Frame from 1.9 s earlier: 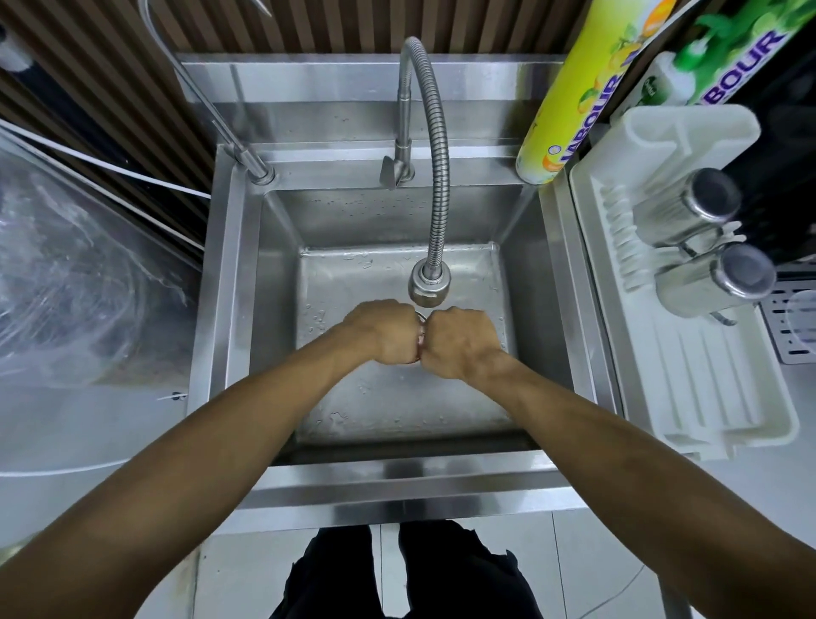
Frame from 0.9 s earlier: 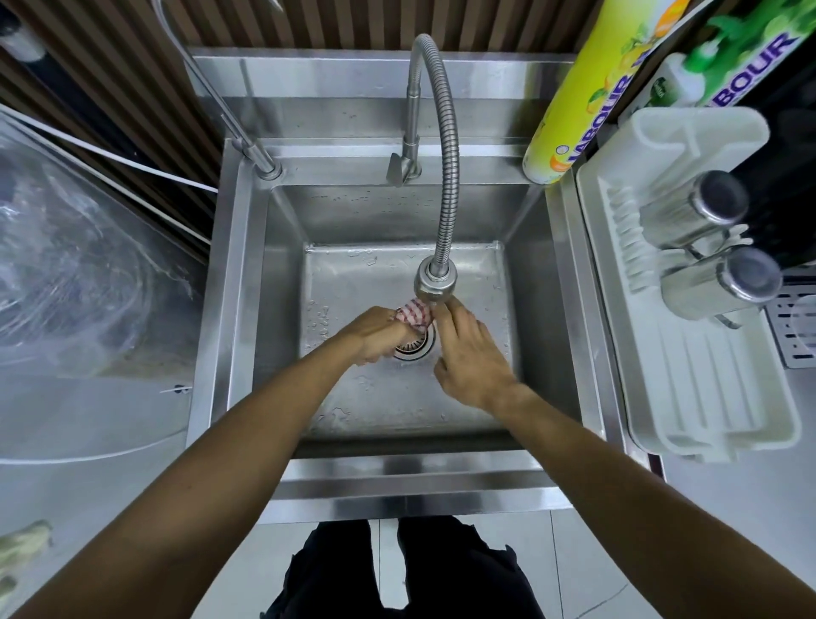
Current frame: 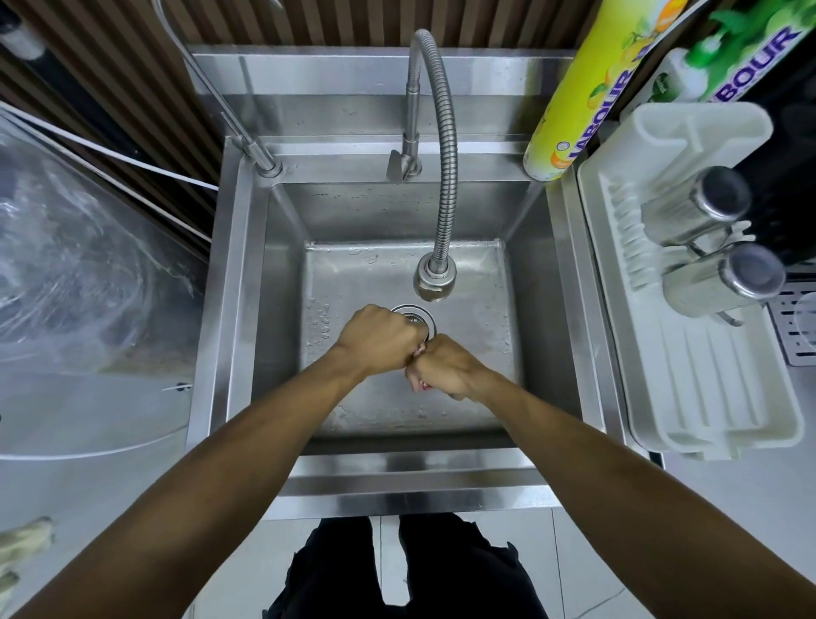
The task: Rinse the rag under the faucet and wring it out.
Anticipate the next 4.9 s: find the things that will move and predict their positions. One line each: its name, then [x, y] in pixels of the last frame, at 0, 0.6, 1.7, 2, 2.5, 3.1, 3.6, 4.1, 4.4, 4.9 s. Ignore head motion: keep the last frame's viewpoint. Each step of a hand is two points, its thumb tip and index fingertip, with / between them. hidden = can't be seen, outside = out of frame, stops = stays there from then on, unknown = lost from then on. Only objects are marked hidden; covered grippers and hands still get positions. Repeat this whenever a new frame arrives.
red and white checkered rag: [418, 351] [415, 345] [418, 351] [415, 348] [421, 348] [424, 343] [419, 346] [416, 329] stops
left hand: [411, 337]/[411, 333] [411, 353]/[424, 340] [404, 345]/[402, 343] [411, 336]/[405, 332] [415, 356]/[427, 338] [430, 372]/[412, 365] [412, 350]/[403, 350] [402, 325]/[405, 319] [409, 331]/[400, 328] [409, 317]/[399, 322]
right hand: [422, 386]/[428, 379] [426, 381]/[431, 369] [433, 360]/[429, 360] [412, 392]/[430, 369] [425, 383]/[430, 370] [438, 339]/[437, 333] [433, 344]/[434, 346] [419, 366]/[430, 358] [411, 382]/[437, 368] [410, 380]/[436, 366]

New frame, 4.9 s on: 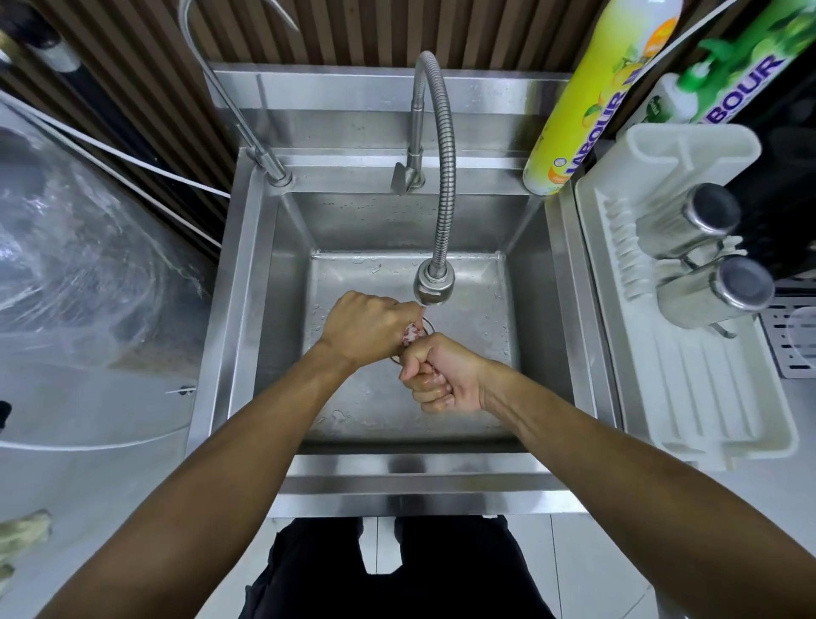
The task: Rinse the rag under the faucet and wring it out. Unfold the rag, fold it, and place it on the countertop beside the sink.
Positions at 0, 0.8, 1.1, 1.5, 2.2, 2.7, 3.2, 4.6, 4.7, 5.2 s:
red and white checkered rag: [412, 334] [426, 330] [419, 337] [398, 328] [333, 288] [319, 224] [318, 147] outside outside [518, 195]
left hand: [409, 321]/[399, 326] [429, 308]/[414, 314] [400, 327]/[404, 319] [413, 364]/[390, 329] [351, 335]/[348, 244] [291, 206]/[294, 178] [252, 35]/[254, 80] outside unknown
right hand: [408, 381]/[434, 368] [425, 389]/[453, 368] [412, 382]/[430, 380] [425, 322]/[416, 314] [380, 266]/[393, 261] [343, 175]/[356, 132] [345, 139]/[354, 137] outside outside [597, 133]/[613, 74]

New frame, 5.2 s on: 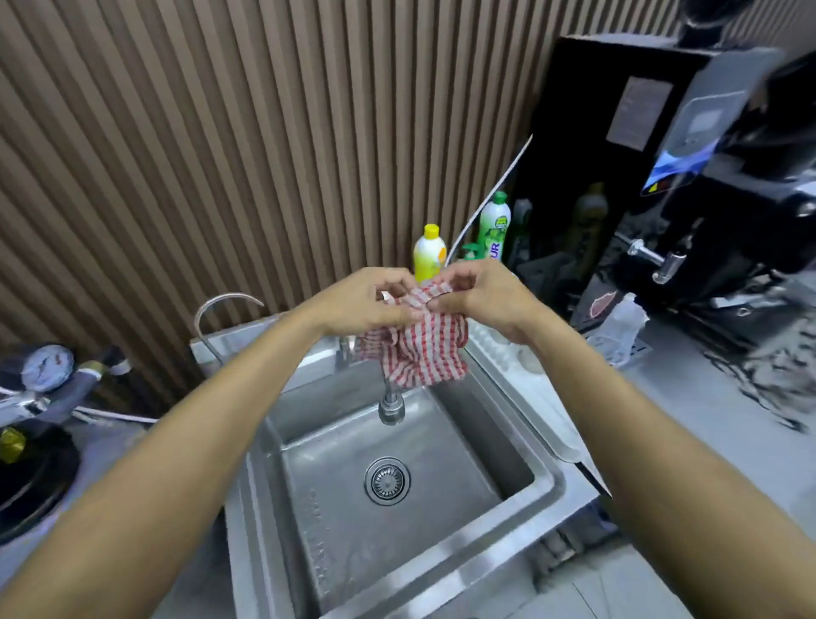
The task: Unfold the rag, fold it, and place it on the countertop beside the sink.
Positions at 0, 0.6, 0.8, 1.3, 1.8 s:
red and white checkered rag: [420, 337] [653, 447] [691, 475] [664, 473] [667, 475]
left hand: [423, 319]/[418, 309] [652, 434]/[635, 433] [692, 471]/[674, 471] [653, 482]/[650, 459] [666, 517]/[659, 475]
right hand: [434, 311]/[429, 296] [692, 431]/[691, 419] [724, 460]/[719, 449] [676, 482]/[667, 452] [683, 508]/[669, 475]

